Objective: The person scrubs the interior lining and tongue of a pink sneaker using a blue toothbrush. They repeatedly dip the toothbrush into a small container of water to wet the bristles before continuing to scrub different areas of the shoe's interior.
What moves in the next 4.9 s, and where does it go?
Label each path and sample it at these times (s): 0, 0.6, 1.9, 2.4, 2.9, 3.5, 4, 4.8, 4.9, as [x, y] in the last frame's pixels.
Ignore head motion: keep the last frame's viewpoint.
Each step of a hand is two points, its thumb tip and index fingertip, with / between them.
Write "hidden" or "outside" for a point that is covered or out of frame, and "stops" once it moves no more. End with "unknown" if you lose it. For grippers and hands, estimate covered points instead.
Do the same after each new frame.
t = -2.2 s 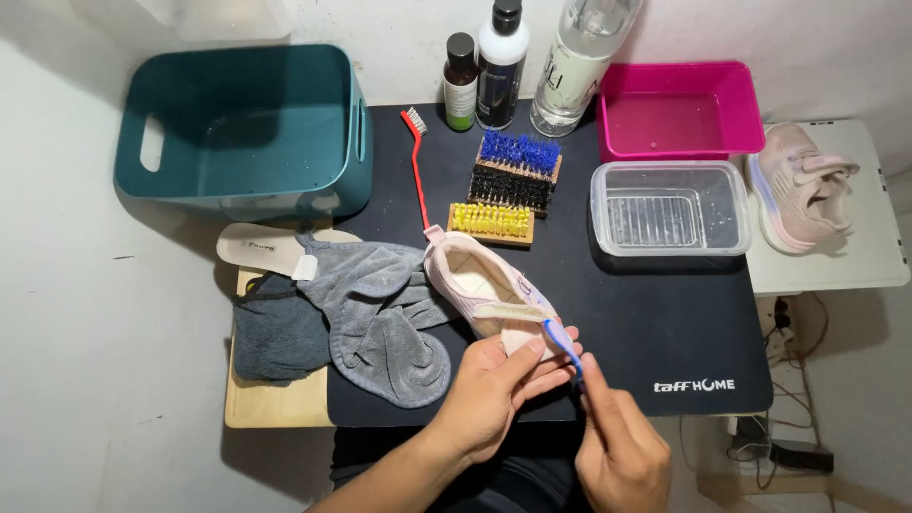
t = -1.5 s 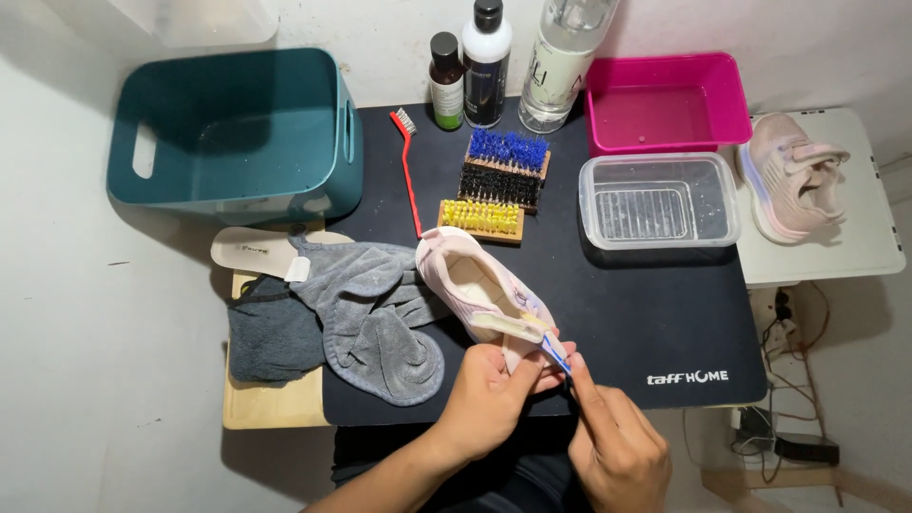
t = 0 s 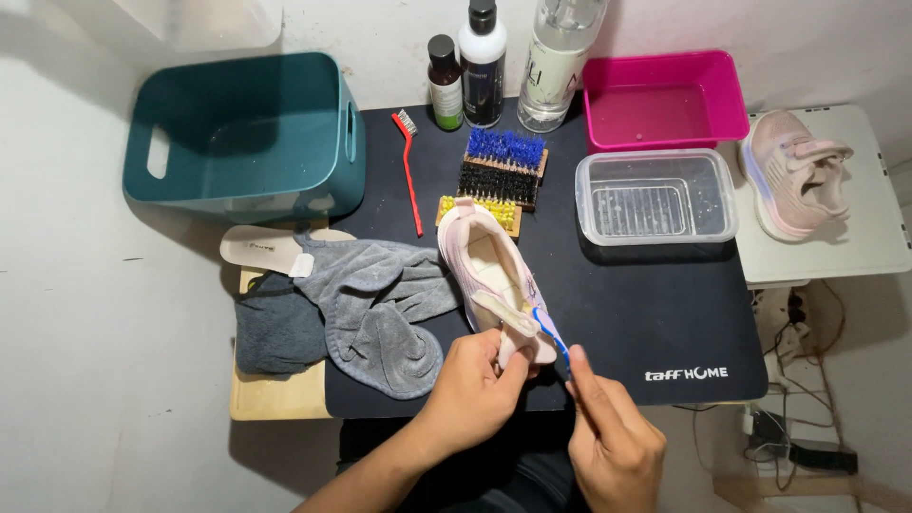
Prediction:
pink sneaker: [493, 282] [497, 280] [502, 280] [503, 279] [500, 275] [499, 277] [516, 310] [508, 318] [503, 317]
blue toothbrush: [560, 343] [555, 363] [563, 358] [550, 354] [546, 354] [571, 377] [590, 391] [548, 389] [559, 377]
left hand: [529, 348]/[537, 371] [529, 342]/[555, 340] [536, 344]/[548, 359] [525, 337]/[556, 337] [518, 331]/[553, 325] [515, 341]/[547, 339] [492, 373]/[503, 400] [506, 399]/[521, 384] [507, 396]/[520, 382]
right hand: [582, 379]/[572, 353] [594, 405]/[568, 372] [575, 392]/[578, 356] [564, 386]/[563, 349] [576, 390]/[560, 356] [598, 398]/[585, 366] [593, 411]/[584, 401] [547, 400]/[583, 406] [552, 390]/[593, 400]

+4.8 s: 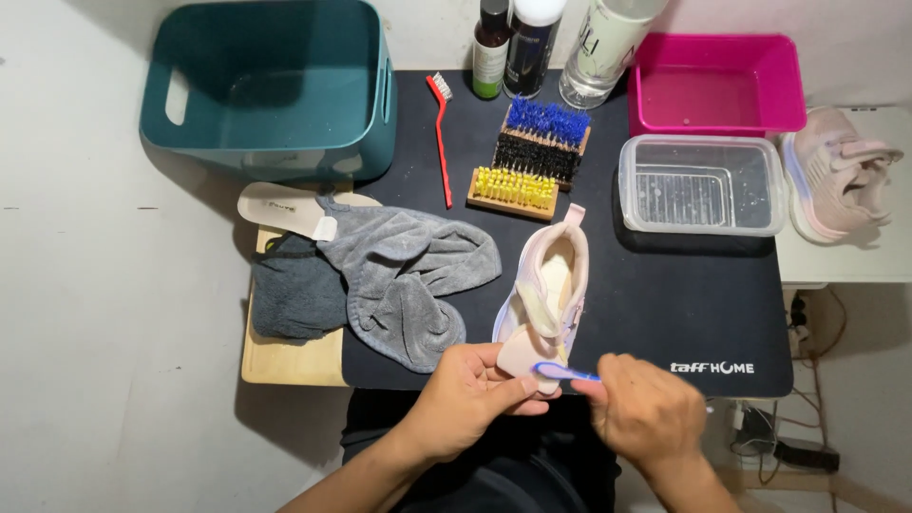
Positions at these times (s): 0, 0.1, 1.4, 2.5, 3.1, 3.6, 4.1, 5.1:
blue toothbrush: [581, 375] [593, 364] [575, 388] [562, 395] [560, 386] [569, 371] [573, 351] [566, 345]
left hand: [540, 382]/[555, 368] [543, 379]/[554, 366] [537, 376]/[546, 370] [543, 379]/[553, 369] [540, 377]/[551, 373] [528, 369]/[550, 365] stops
right hand: [583, 386]/[615, 394] [588, 376]/[626, 389] [576, 394]/[599, 399] [561, 400]/[588, 407] [564, 388]/[585, 399] [575, 367]/[593, 386] [588, 346]/[605, 372] [578, 345]/[600, 365]

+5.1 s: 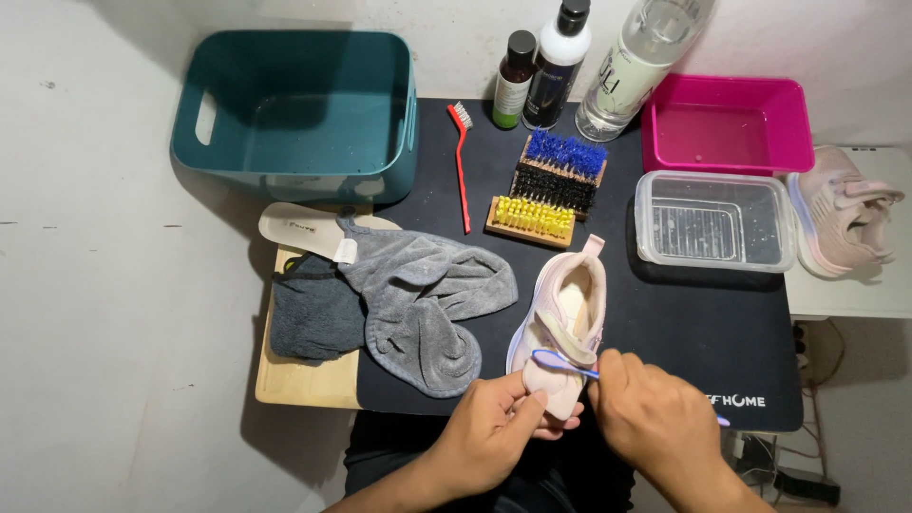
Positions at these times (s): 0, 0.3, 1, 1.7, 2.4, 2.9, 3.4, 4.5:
blue toothbrush: [586, 372] [586, 371] [571, 393] [570, 419] [591, 380] [625, 426] [632, 448] [597, 434]
left hand: [546, 393]/[576, 397] [547, 398]/[576, 400] [543, 392]/[566, 410] [549, 405]/[558, 422] [555, 407]/[576, 407] [549, 400]/[575, 407] [555, 398]/[565, 421] [579, 387]/[629, 391]
right hand: [598, 372]/[619, 392] [603, 373]/[623, 396] [585, 399]/[611, 417] [581, 420]/[600, 424] [602, 382]/[625, 403] [638, 432]/[661, 453] [664, 447]/[646, 433] [609, 465]/[604, 462]

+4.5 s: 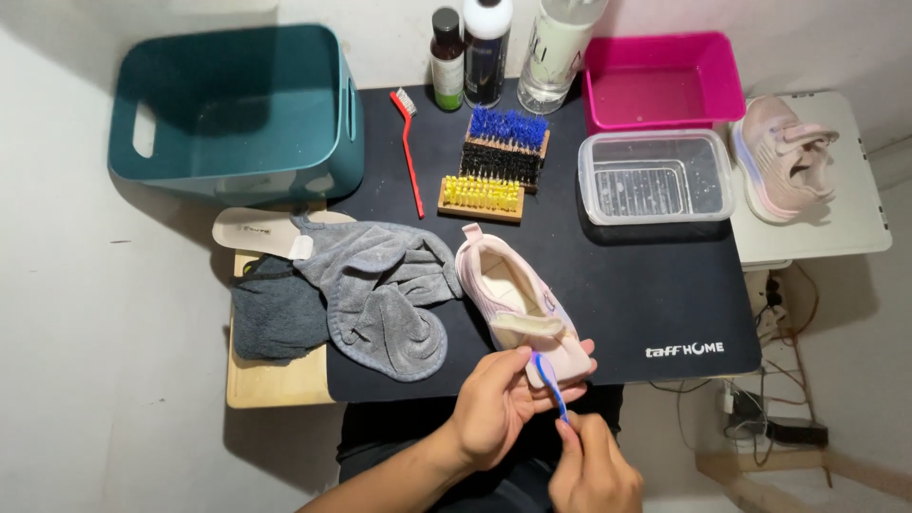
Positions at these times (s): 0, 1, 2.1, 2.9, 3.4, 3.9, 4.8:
blue toothbrush: [557, 396] [569, 417] [590, 421] [585, 371] [585, 378] [594, 388] [600, 342]
left hand: [530, 352]/[580, 350] [539, 353]/[582, 335] [543, 350]/[584, 329] [555, 356]/[590, 365] [558, 370]/[552, 399] [564, 378]/[536, 409] [532, 353]/[557, 366]
right hand: [570, 423]/[566, 423] [585, 438]/[574, 453] [602, 436]/[597, 457] [592, 388]/[592, 389] [593, 393]/[592, 397] [594, 400]/[602, 402] [575, 361]/[559, 367]

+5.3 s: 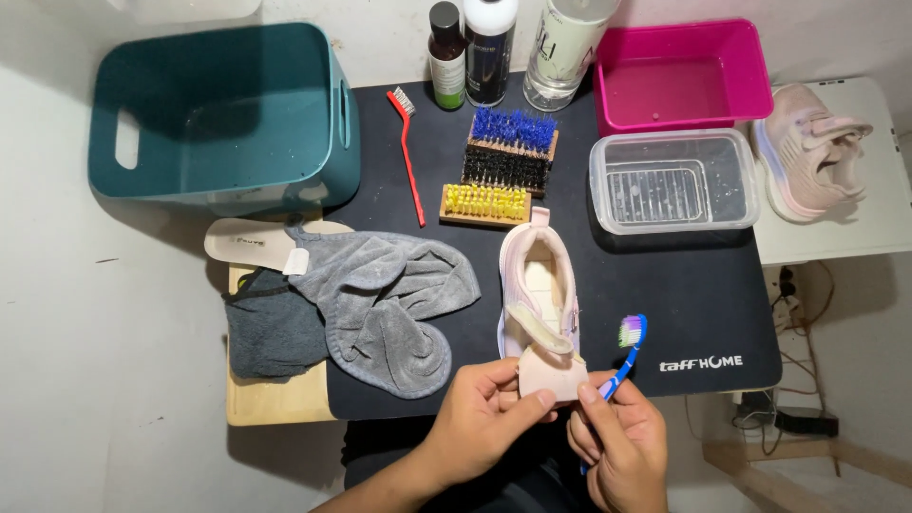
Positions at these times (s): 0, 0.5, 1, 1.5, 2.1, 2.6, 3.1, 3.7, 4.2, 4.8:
pink sneaker: [540, 305] [540, 307] [545, 313] [546, 309] [545, 309] [545, 307] [546, 309] [547, 309] [539, 303] [557, 321]
blue toothbrush: [621, 373] [633, 405] [623, 431] [634, 434] [618, 433] [608, 433] [609, 429] [614, 423] [599, 390] [650, 375]
left hand: [550, 397]/[561, 383] [571, 396]/[561, 389] [576, 404]/[572, 387] [570, 399]/[571, 383] [562, 391]/[573, 379] [534, 359]/[568, 366] [544, 377]/[575, 376] [557, 390]/[581, 388] [554, 381]/[576, 376] [574, 408]/[593, 396]
right hand: [586, 387]/[574, 393] [626, 426]/[624, 382] [625, 455]/[629, 419] [636, 458]/[643, 422] [622, 458]/[628, 421] [626, 460]/[623, 423] [622, 446]/[610, 441] [626, 442]/[616, 435] [609, 406]/[608, 394] [606, 395]/[593, 394]

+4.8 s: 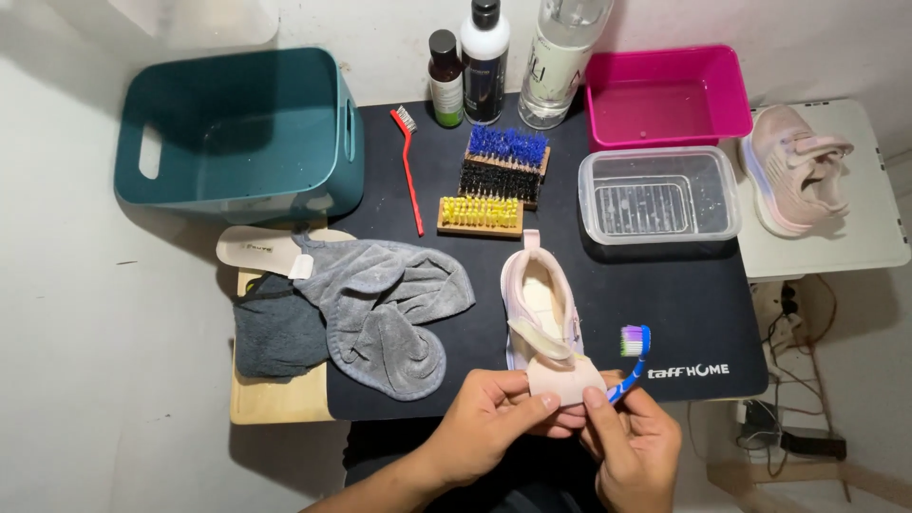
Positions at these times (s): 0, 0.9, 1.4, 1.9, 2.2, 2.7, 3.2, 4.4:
pink sneaker: [544, 321] [546, 316] [547, 314] [549, 320] [552, 323] [557, 326] [559, 326] [563, 338]
blue toothbrush: [633, 373] [642, 359] [634, 385] [612, 401] [666, 435] [658, 429] [654, 424] [672, 442]
left hand: [557, 401]/[577, 391] [551, 368]/[550, 350] [579, 371]/[592, 353] [585, 356]/[588, 354] [581, 365]/[581, 371] [579, 372]/[584, 370] [588, 372]/[590, 374] [598, 345]/[593, 332]
right hand: [591, 392]/[579, 392] [618, 376]/[601, 380] [605, 401]/[581, 386] [621, 430]/[620, 394] [669, 453]/[651, 441] [668, 449]/[654, 447] [672, 442]/[656, 449] [671, 456]/[649, 469]

